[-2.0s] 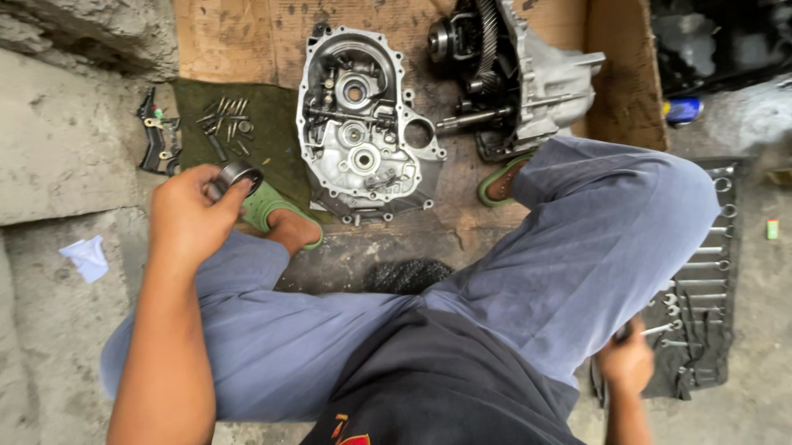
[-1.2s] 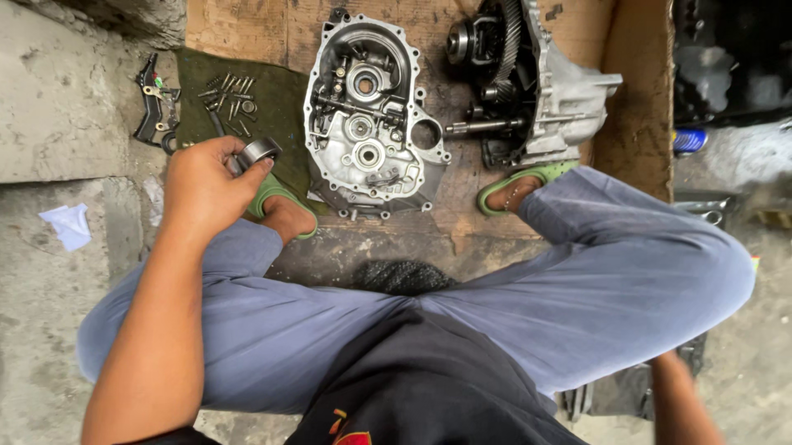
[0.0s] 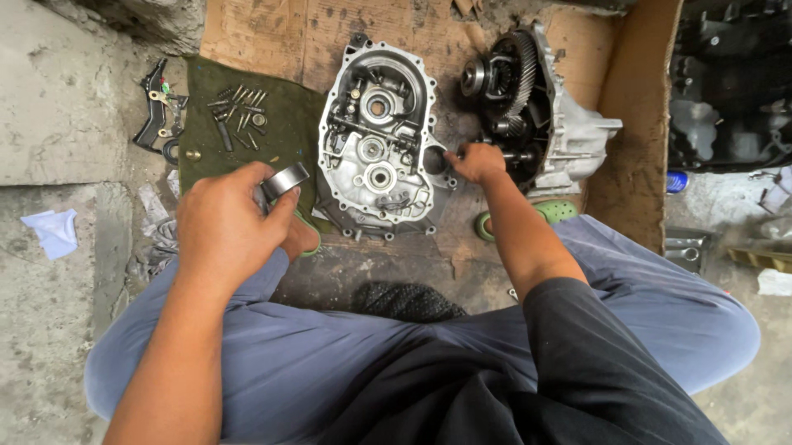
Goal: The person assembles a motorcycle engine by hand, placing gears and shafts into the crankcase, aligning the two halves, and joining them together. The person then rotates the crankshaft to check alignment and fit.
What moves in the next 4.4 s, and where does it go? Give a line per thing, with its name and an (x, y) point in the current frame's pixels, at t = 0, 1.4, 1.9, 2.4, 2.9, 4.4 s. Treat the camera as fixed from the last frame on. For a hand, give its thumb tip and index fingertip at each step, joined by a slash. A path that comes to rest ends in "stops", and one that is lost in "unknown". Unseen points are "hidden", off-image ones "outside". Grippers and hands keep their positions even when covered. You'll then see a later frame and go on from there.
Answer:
crankcase half with gears and shafts: (538, 114) (557, 93) (551, 101) (573, 117) (582, 134) (596, 159)
steel ring bearing: (283, 183) (300, 174) (314, 150) (362, 140) (375, 134) hidden
left hand: (296, 192)/(275, 183) (312, 184)/(291, 170) (325, 162)/(301, 153) (370, 155)/(353, 141) (382, 147)/(368, 127) (339, 179)/(339, 180)
right hand: (445, 153)/(461, 154) (515, 105)/(519, 119) (568, 50)/(560, 69) (614, 82)/(608, 101) (632, 123)/(629, 144) (644, 177)/(635, 191)

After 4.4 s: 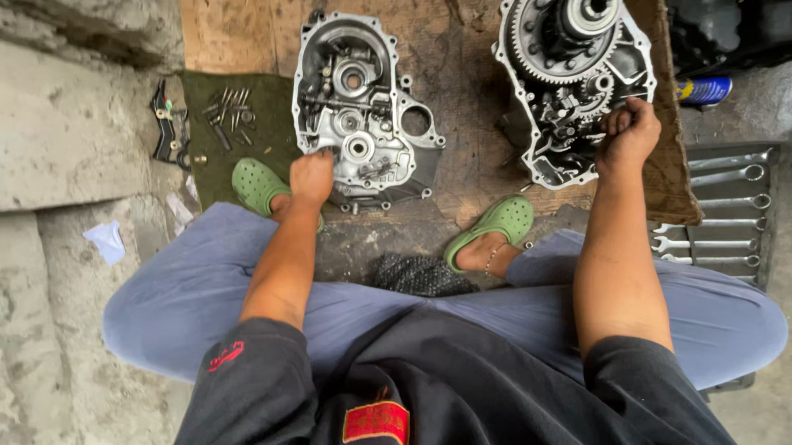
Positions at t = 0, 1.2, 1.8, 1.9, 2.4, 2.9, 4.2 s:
crankcase half with gears and shafts: (575, 84) (571, 82) (474, 82) (462, 87) (461, 88) (465, 85) (460, 82)
steel ring bearing: hidden hidden hidden hidden hidden (225, 118) (291, 131)
left hand: (324, 160)/(326, 161) (528, 10)/(514, 28) (391, 58)/(384, 83) (380, 71)/(374, 94) (357, 79)/(341, 83) (251, 115)/(235, 105) (300, 143)/(288, 128)
right hand: (641, 93)/(631, 111) (663, 114)/(632, 127) (561, 81)/(545, 100) (544, 79)/(529, 99) (544, 64)/(537, 90) (549, 52)/(545, 72) (542, 52)/(542, 73)

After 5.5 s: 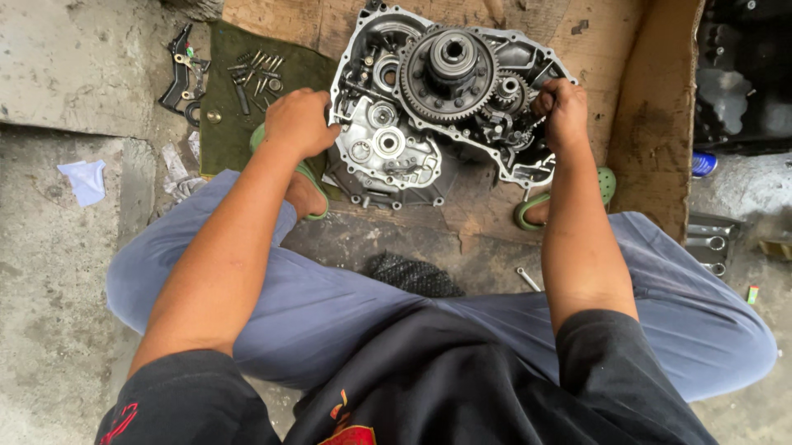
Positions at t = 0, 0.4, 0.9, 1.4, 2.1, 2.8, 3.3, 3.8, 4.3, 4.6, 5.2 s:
crankcase half with gears and shafts: (485, 99) (509, 105) (501, 102) (508, 105) (502, 105) (490, 89) (483, 93) (497, 90) (512, 93) (517, 93) (507, 89)
steel ring bearing: (330, 116) (336, 128) (345, 131) hidden hidden (392, 110) (421, 92) (476, 86) (524, 82) (523, 84) hidden
left hand: (337, 130)/(325, 110) (342, 143)/(333, 121) (353, 146)/(343, 124) (388, 153)/(384, 136) (388, 153)/(385, 143) (410, 118)/(401, 119) (419, 75)/(428, 92) (475, 76)/(477, 79) (523, 99)/(536, 58) (523, 106)/(535, 60) (514, 113)/(529, 35)
right hand: (551, 78)/(552, 102) (596, 102)/(591, 117) (576, 92)/(575, 115) (589, 99)/(588, 122) (580, 102)/(577, 121) (539, 68)/(538, 91) (529, 66)/(524, 95) (575, 65)/(532, 70) (574, 60)/(534, 69) (594, 60)/(574, 64) (600, 73)/(606, 78)

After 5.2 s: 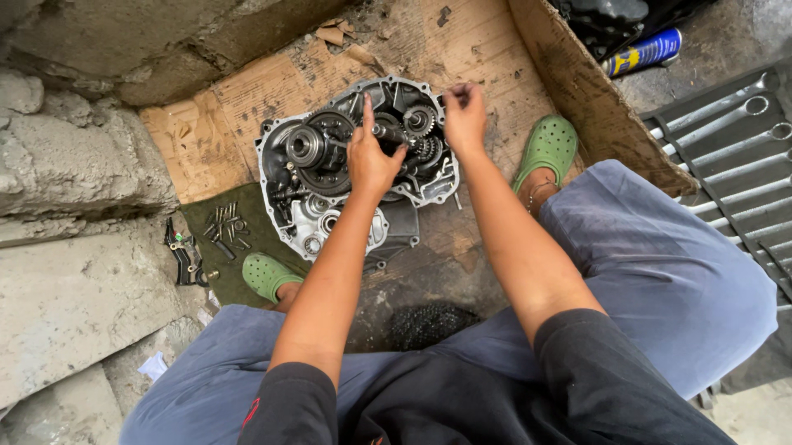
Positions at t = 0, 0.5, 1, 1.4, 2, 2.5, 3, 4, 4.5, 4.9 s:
crankcase half with gears and shafts: (377, 140) (380, 140) (376, 143) (379, 145) (383, 148) (405, 144) (409, 149) (410, 141) (405, 142) (402, 139)
left hand: (405, 147)/(362, 90) (412, 151)/(382, 95) (412, 150)/(390, 106) (314, 162)/(304, 154) (296, 170)/(304, 165) (314, 156)/(327, 157) (323, 166)/(327, 165) (334, 255)/(312, 235) (317, 198)/(288, 175) (409, 142)/(424, 114)
right hand: (443, 74)/(454, 73) (445, 89)/(452, 79) (444, 92)/(453, 86) (447, 101)/(454, 102) (464, 101)/(474, 102) (456, 113)/(493, 108) (459, 118)/(489, 115) (457, 108)/(488, 110) stops

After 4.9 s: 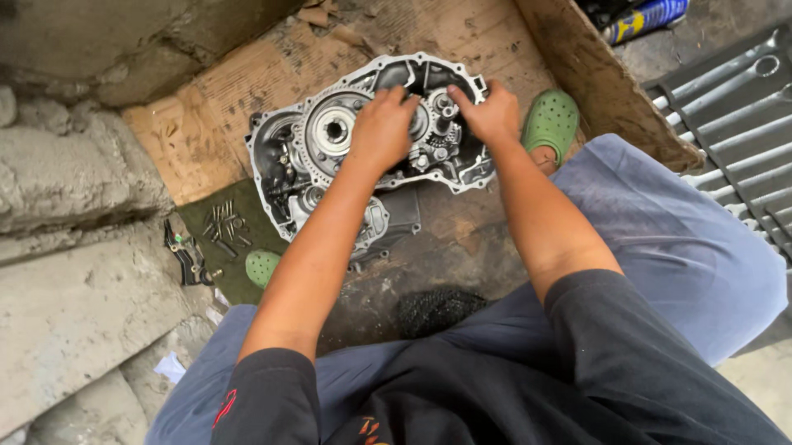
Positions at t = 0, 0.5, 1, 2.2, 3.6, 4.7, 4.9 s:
left hand: (403, 128)/(417, 96) (403, 136)/(411, 101) (405, 134)/(405, 105) (408, 118)/(417, 102) (413, 120)/(414, 111) (417, 123)/(410, 98) (373, 142)/(354, 128)

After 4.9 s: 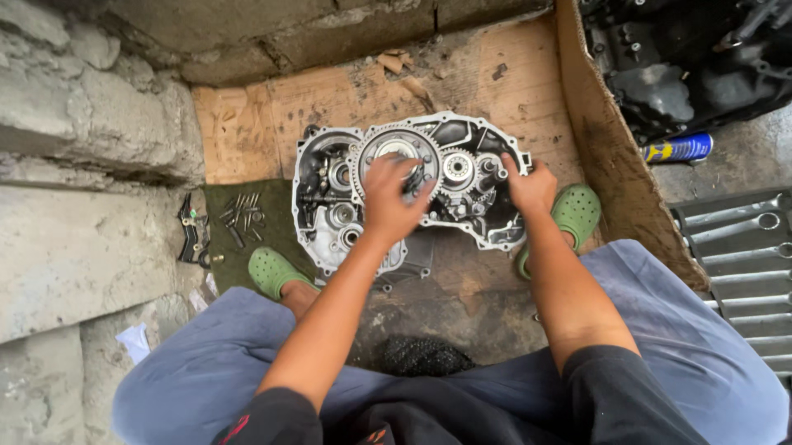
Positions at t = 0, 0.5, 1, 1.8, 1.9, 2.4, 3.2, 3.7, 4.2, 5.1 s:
crankcase half with gears and shafts: (442, 177) (444, 175) (441, 175) (510, 176) (525, 175) (538, 170) (528, 170) (531, 169) (524, 179) (523, 185)
left hand: (429, 184)/(417, 167) (358, 201)/(360, 205) (353, 181)/(363, 173) (515, 70)/(501, 72) (566, 70)/(539, 63) (645, 89)/(623, 85) (459, 199)/(461, 198) (472, 191)/(460, 188) (467, 210)/(466, 219) (471, 219)/(470, 214)
right hand: (502, 154)/(527, 160) (507, 150)/(528, 158) (512, 145)/(533, 149) (523, 235)/(529, 251) (518, 237)/(521, 251) (472, 214)/(462, 212) (646, 169)/(604, 151) (637, 153)/(607, 143) (633, 151)/(608, 141) (630, 147)/(608, 140)

